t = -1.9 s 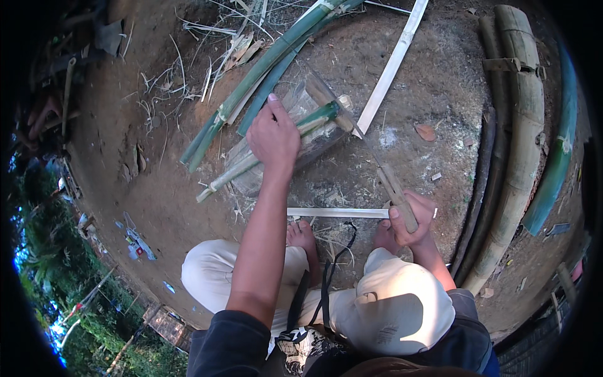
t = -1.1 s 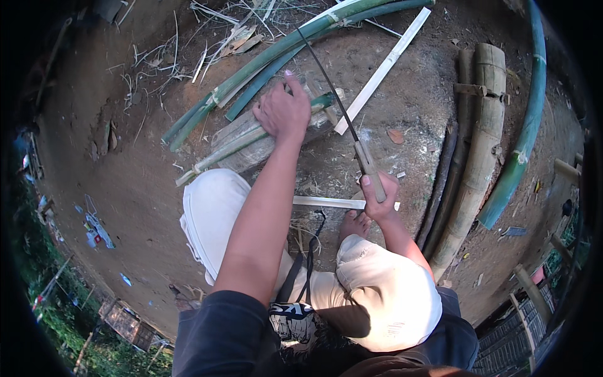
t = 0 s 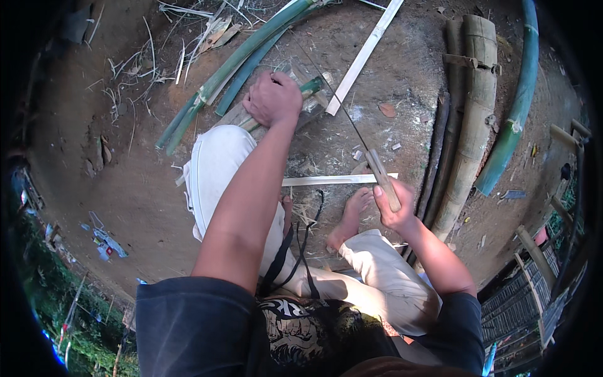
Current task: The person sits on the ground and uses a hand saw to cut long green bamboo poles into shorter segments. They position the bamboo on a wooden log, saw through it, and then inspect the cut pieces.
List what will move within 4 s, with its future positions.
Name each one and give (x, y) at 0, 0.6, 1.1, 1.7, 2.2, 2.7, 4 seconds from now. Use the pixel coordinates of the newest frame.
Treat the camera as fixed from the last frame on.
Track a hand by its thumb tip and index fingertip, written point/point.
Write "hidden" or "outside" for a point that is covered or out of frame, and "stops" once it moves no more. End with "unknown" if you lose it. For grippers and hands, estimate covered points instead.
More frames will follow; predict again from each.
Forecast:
hand saw with wooden handle: (368, 152) (356, 124) (346, 96) (339, 37) (348, 106) (351, 133) (347, 141)
short green bamboo pole: (252, 123) (308, 91) (304, 95) (305, 90) (300, 88) (309, 84) (252, 89)
left hand: (275, 73)/(273, 76) (277, 72)/(280, 77) (256, 70)/(257, 77) (266, 62)/(270, 67) (268, 71)/(270, 78) (276, 62)/(271, 69) (193, 124)/(185, 109)
right hand: (375, 188)/(379, 194) (363, 162)/(364, 168) (351, 130)/(357, 129) (330, 80)/(332, 69) (353, 151)/(359, 157) (359, 167)/(362, 174) (356, 170)/(356, 174)

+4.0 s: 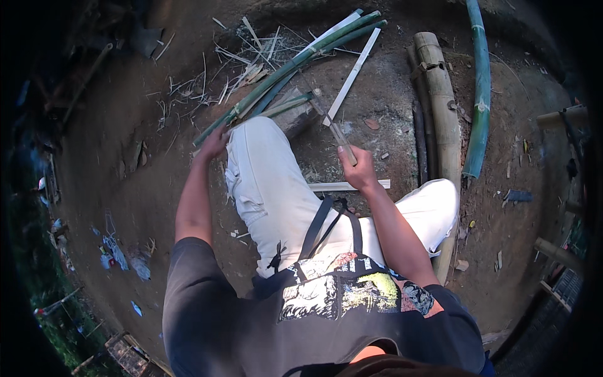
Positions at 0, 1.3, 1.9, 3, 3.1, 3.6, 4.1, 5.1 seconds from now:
hand saw with wooden handle: (333, 125) (344, 127) (341, 123) (338, 125) (337, 125) (345, 138) (356, 151) (343, 129)
short green bamboo pole: (275, 110) (305, 105) (309, 111) stops
left hand: (228, 133)/(225, 122) (282, 83)/(284, 85) (288, 99)/(287, 105) (288, 96)/(287, 101) stops
right hand: (341, 147)/(344, 158) (355, 149)/(358, 162) (350, 143)/(355, 155) (347, 149)/(351, 163) (345, 146)/(347, 159) (352, 157)/(355, 171) (358, 163)/(360, 177) (354, 153)/(357, 164)

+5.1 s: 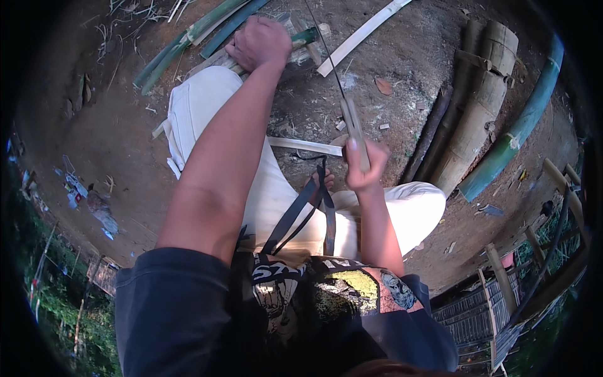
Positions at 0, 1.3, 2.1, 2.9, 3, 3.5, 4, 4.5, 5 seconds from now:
hand saw with wooden handle: (345, 99) (339, 84) (340, 86) (329, 80) (329, 75) (320, 43) (316, 43) (338, 51) (340, 81)
short green bamboo pole: (301, 39) (300, 40) (298, 42) (303, 57) (301, 53) (291, 32) (297, 39) stops
right hand: (351, 145)/(350, 155) (349, 127)/(346, 139) (347, 130)/(344, 137) (326, 119)/(327, 129) (326, 116)/(328, 126) (326, 90)/(327, 101) (326, 97)/(332, 109) (352, 84)/(342, 109) (346, 123)/(348, 137)

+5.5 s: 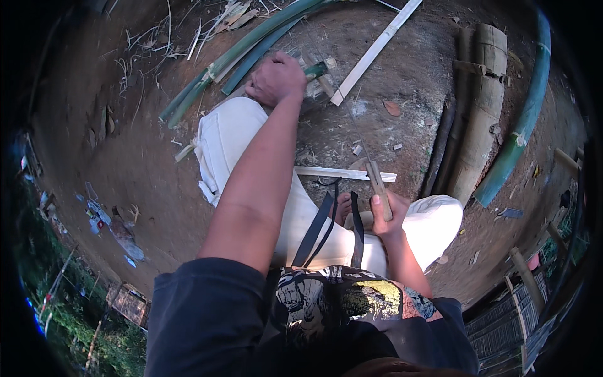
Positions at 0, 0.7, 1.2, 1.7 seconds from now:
hand saw with wooden handle: (369, 160) (356, 146) (370, 194) (350, 136)
right hand: (371, 192)/(374, 202) (360, 191)/(356, 198) (371, 227)/(365, 234) (355, 187)/(349, 194)

